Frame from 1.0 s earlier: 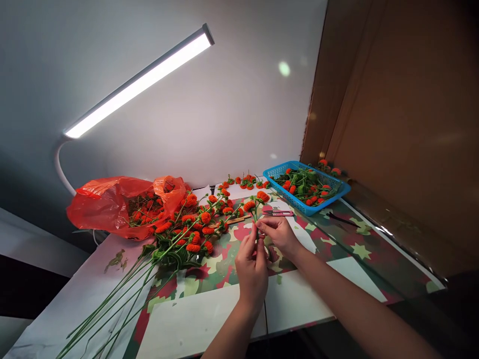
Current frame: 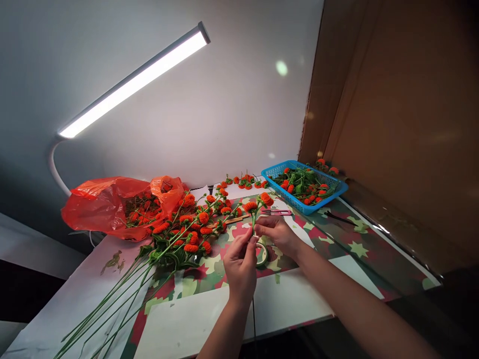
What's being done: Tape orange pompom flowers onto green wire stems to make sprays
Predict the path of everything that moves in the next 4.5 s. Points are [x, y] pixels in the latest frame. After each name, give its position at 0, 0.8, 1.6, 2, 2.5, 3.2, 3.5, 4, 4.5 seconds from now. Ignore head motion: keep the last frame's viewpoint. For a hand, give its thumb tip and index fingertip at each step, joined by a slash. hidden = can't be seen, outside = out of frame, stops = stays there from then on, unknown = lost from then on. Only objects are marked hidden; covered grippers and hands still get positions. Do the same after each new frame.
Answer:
left hand: [255, 240]/[253, 229] [246, 235]/[250, 243] [256, 236]/[257, 241] [258, 239]/[259, 241] [252, 235]/[258, 245] [244, 226]/[241, 220] [242, 224]/[241, 209] [242, 227]/[245, 222] [239, 226]/[246, 222]

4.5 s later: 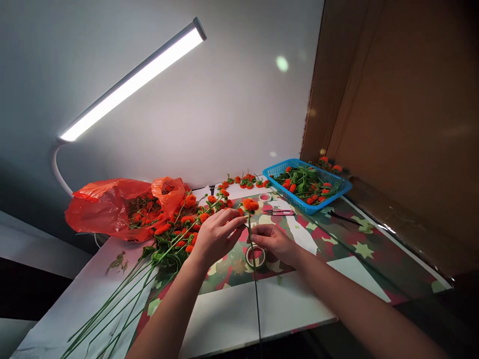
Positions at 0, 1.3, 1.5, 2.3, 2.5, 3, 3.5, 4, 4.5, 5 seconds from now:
left hand: [240, 227]/[247, 223] [248, 234]/[247, 226] [249, 232]/[244, 232] [257, 234]/[258, 238] [253, 233]/[254, 241] [250, 237]/[253, 247] [246, 238]/[250, 247] [258, 241]/[255, 240] [252, 243]/[253, 248] [253, 243]/[255, 249]
right hand: [249, 237]/[253, 244] [252, 241]/[252, 246] [252, 240]/[252, 245] [253, 228]/[257, 236] [252, 230]/[253, 238] [252, 238]/[250, 242] [251, 234]/[248, 239] [254, 227]/[259, 230] [253, 237]/[249, 243] [251, 234]/[253, 243]

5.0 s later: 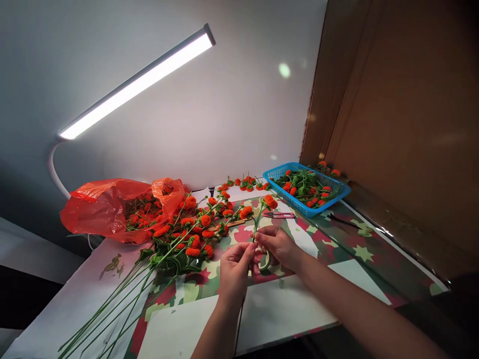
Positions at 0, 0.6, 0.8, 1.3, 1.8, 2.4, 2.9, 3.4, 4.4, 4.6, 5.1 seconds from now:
green wire stem with orange pompom flowers: [253, 245] [256, 245] [254, 246] [254, 245] [256, 240] [269, 223] [304, 216] [317, 217] [247, 240] [247, 239] [244, 244]
roll of green floral tape: [262, 259] [266, 254] [261, 263] [264, 255] [268, 256] [280, 241] [301, 237] [326, 232] [271, 263] [271, 262] hidden
small green leaf sprig: hidden hidden hidden hidden hidden hidden hidden hidden [231, 227] [237, 226] [240, 231]
left hand: [256, 246]/[258, 251] [261, 246]/[261, 247] [256, 247]/[258, 251] [258, 245]/[259, 249] [259, 244]/[258, 247] [262, 201]/[257, 201] [298, 178]/[295, 177] unknown
right hand: [254, 236]/[256, 245] [253, 234]/[258, 240] [255, 238]/[255, 246] [253, 236]/[254, 240] [258, 234]/[256, 237] [269, 212]/[269, 217] [305, 213]/[304, 217] [320, 209]/[320, 214] [243, 226]/[247, 231] [242, 228]/[245, 233] [241, 236]/[243, 241]

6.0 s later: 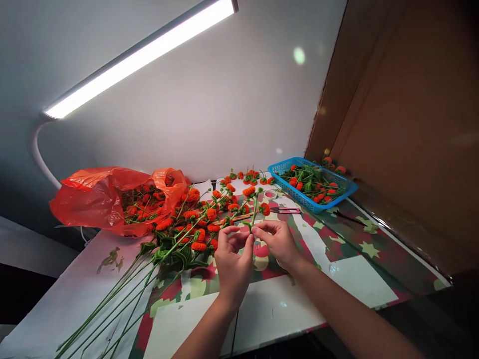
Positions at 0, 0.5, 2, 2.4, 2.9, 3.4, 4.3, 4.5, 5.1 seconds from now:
small green leaf sprig: [249, 227] [249, 225] [254, 229] [258, 224] [256, 224] [256, 225] [256, 225] [253, 223] [256, 219]
left hand: [253, 236]/[241, 229] [252, 233]/[249, 227] [256, 240]/[253, 237] [258, 237]/[258, 236] [253, 233]/[253, 241] [253, 235]/[251, 243] [257, 236]/[256, 240] [253, 233]/[253, 240] [259, 235]/[259, 240]

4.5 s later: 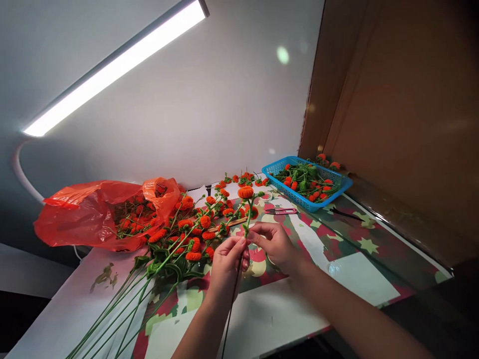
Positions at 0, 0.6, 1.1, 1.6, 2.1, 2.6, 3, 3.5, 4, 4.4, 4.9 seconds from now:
green wire stem with orange pompom flowers: [245, 241] [250, 238] [250, 240] [251, 243] [253, 239] [253, 242] [250, 244] [249, 241] [250, 241] [254, 242] [261, 237]
left hand: [246, 239]/[247, 246] [253, 241]/[254, 245] [255, 242]/[254, 246] [250, 247]/[254, 256] [258, 244]/[257, 251] [258, 247]/[256, 249] [250, 242]/[253, 247] [251, 240]/[251, 242] [251, 241]/[253, 247] [256, 242]/[256, 249] [264, 239]/[265, 246]
right hand: [247, 233]/[248, 242] [250, 229]/[253, 236] [251, 230]/[256, 239] [253, 236]/[251, 240] [252, 229]/[253, 236] [251, 232]/[257, 240] [251, 236]/[251, 245] [251, 234]/[252, 243] [252, 240]/[253, 247] [253, 233]/[257, 240] [259, 230]/[262, 239]

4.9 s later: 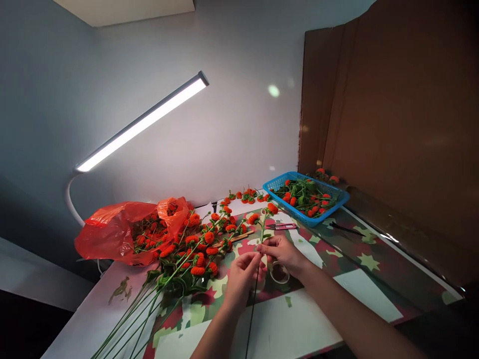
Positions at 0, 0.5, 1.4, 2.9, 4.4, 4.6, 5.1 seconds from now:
green wire stem with orange pompom flowers: [260, 252] [262, 251] [274, 240] [261, 249] [268, 251] [274, 248] [273, 249]
roll of green floral tape: [280, 272] [283, 274] [300, 268] [288, 268] [287, 269] [292, 264] [294, 263]
single orange pompom flower: hidden hidden hidden [244, 233] [262, 242] [262, 242] [264, 231]
left hand: [262, 254]/[264, 262] [261, 255]/[264, 263] [257, 192]/[259, 195] [257, 241]/[260, 256] [269, 253]/[271, 259] [260, 246]/[259, 255] [270, 237]/[266, 242]
right hand: [256, 245]/[261, 254] [262, 247]/[262, 254] [270, 238]/[277, 242] [257, 238]/[265, 244] [268, 244]/[272, 249] [272, 238]/[275, 241] [269, 241]/[274, 245]

